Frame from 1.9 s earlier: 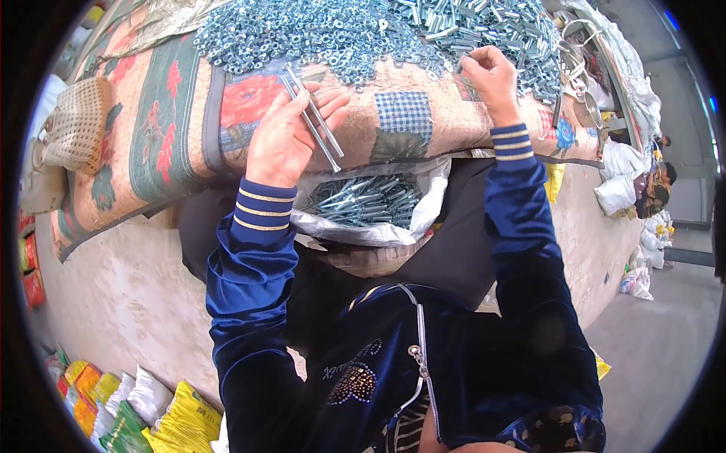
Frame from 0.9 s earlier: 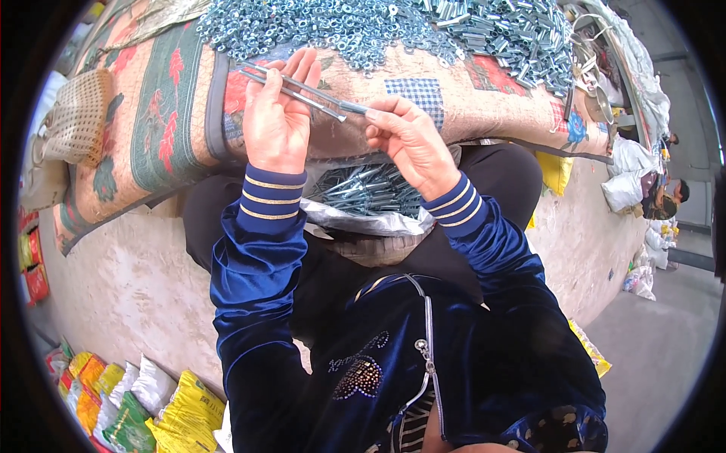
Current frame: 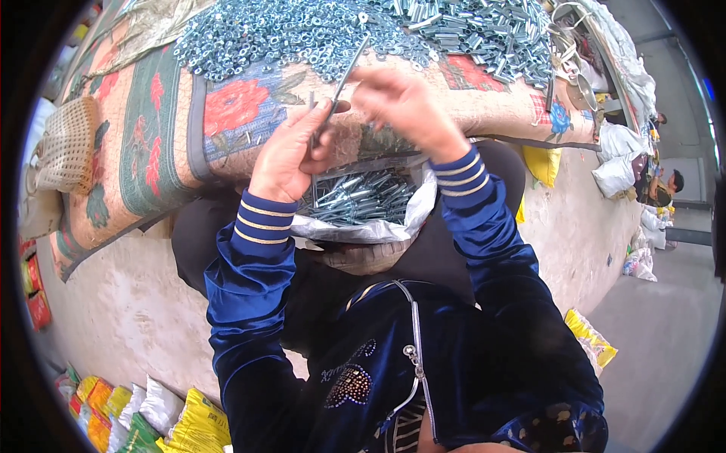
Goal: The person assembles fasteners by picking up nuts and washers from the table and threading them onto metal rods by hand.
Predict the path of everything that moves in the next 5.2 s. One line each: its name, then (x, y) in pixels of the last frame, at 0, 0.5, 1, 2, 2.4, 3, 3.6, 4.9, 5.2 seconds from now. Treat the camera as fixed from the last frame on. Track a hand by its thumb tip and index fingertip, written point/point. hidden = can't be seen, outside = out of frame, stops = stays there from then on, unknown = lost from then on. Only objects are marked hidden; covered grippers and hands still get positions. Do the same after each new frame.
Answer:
long metal bolt: (338, 91) (280, 71) (278, 75) (299, 76) (340, 91) (349, 89) (366, 78) (369, 129) hidden
long metal bolt: (312, 122) (276, 128) (274, 134) (288, 134) (309, 142) (303, 134) (305, 126) (304, 138) (321, 125)
metal sleeve tube: (323, 122) (275, 115) (275, 120) (291, 117) (318, 129) (319, 118) (347, 101) (371, 147) hidden
small metal washer: hidden hidden (372, 68) (297, 84) (334, 102) (331, 106) (357, 90) hidden hidden
small metal nut: hidden hidden hidden hidden (373, 42) (337, 101) (364, 81) hidden hidden
left hand: (323, 109)/(340, 114) (273, 91)/(287, 87) (276, 88)/(291, 86) (293, 95)/(297, 92) (325, 109)/(322, 106) (301, 89)/(322, 92) (340, 106)/(345, 117) (327, 111)/(328, 113) (330, 105)/(345, 95)
right hand: (363, 90)/(356, 78) (404, 66)/(410, 61) (380, 70)/(386, 66) (344, 74)/(348, 70) (382, 42)/(376, 36) (344, 89)/(342, 86) (375, 67)/(374, 72) (395, 89)/(394, 81) (453, 54)/(451, 47)

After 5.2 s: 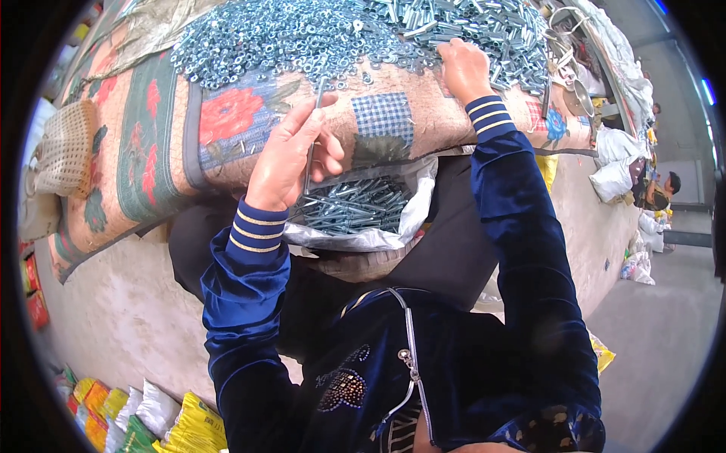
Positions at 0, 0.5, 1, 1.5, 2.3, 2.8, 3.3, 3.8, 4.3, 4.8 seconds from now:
long metal bolt: (312, 136) (344, 123) (338, 123) (307, 114) (319, 110) (335, 116) (324, 119) (294, 103) (303, 105) (329, 111)
metal sleeve tube: hidden (374, 74) (327, 143) (306, 136) (308, 139) (321, 144) (313, 141) (290, 125) (297, 131) (314, 140)
small metal washer: hidden hidden hidden hidden (374, 68) (341, 117) (324, 121) (294, 90) (305, 97) (331, 114)
left hand: (321, 116)/(337, 105) (344, 127)/(362, 124) (324, 108)/(345, 114) (302, 107)/(316, 106) (314, 111)/(325, 111) (328, 116)/(341, 119) (315, 114)/(332, 119) (289, 100)/(298, 97) (299, 105)/(307, 102) (320, 115)/(327, 115)
right hand: (447, 61)/(445, 54) (392, 67)/(383, 59) (345, 130)/(340, 121) (425, 68)/(429, 66) (377, 65)/(379, 63) (362, 72)/(362, 67) (353, 71)/(355, 68) (335, 72)/(340, 68) (363, 62)/(362, 58) (362, 60)/(358, 58)

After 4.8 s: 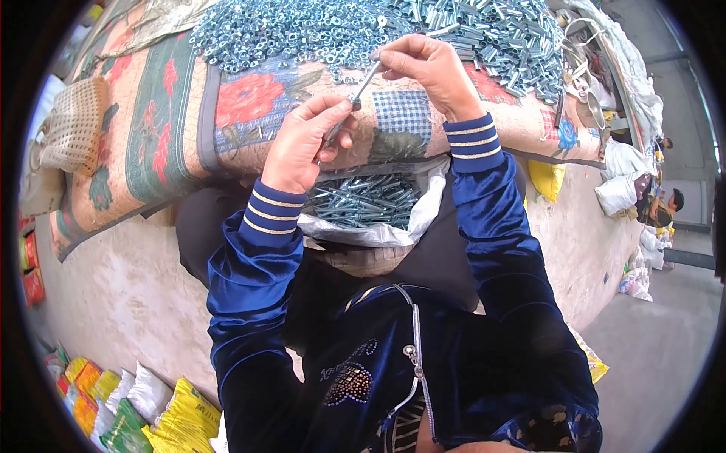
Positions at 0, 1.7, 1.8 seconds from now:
long metal bolt: (353, 102) (407, 90) (408, 90)
metal sleeve tube: (336, 129) (384, 109) (384, 109)
small metal washer: (355, 104) (394, 101) (393, 101)
small metal nut: (377, 57) (400, 96) (399, 97)
left hand: (344, 104)/(351, 105) (373, 119)/(372, 123) (372, 119)/(371, 123)
right hand: (390, 55)/(385, 52) (416, 73)/(409, 69) (416, 74)/(405, 71)

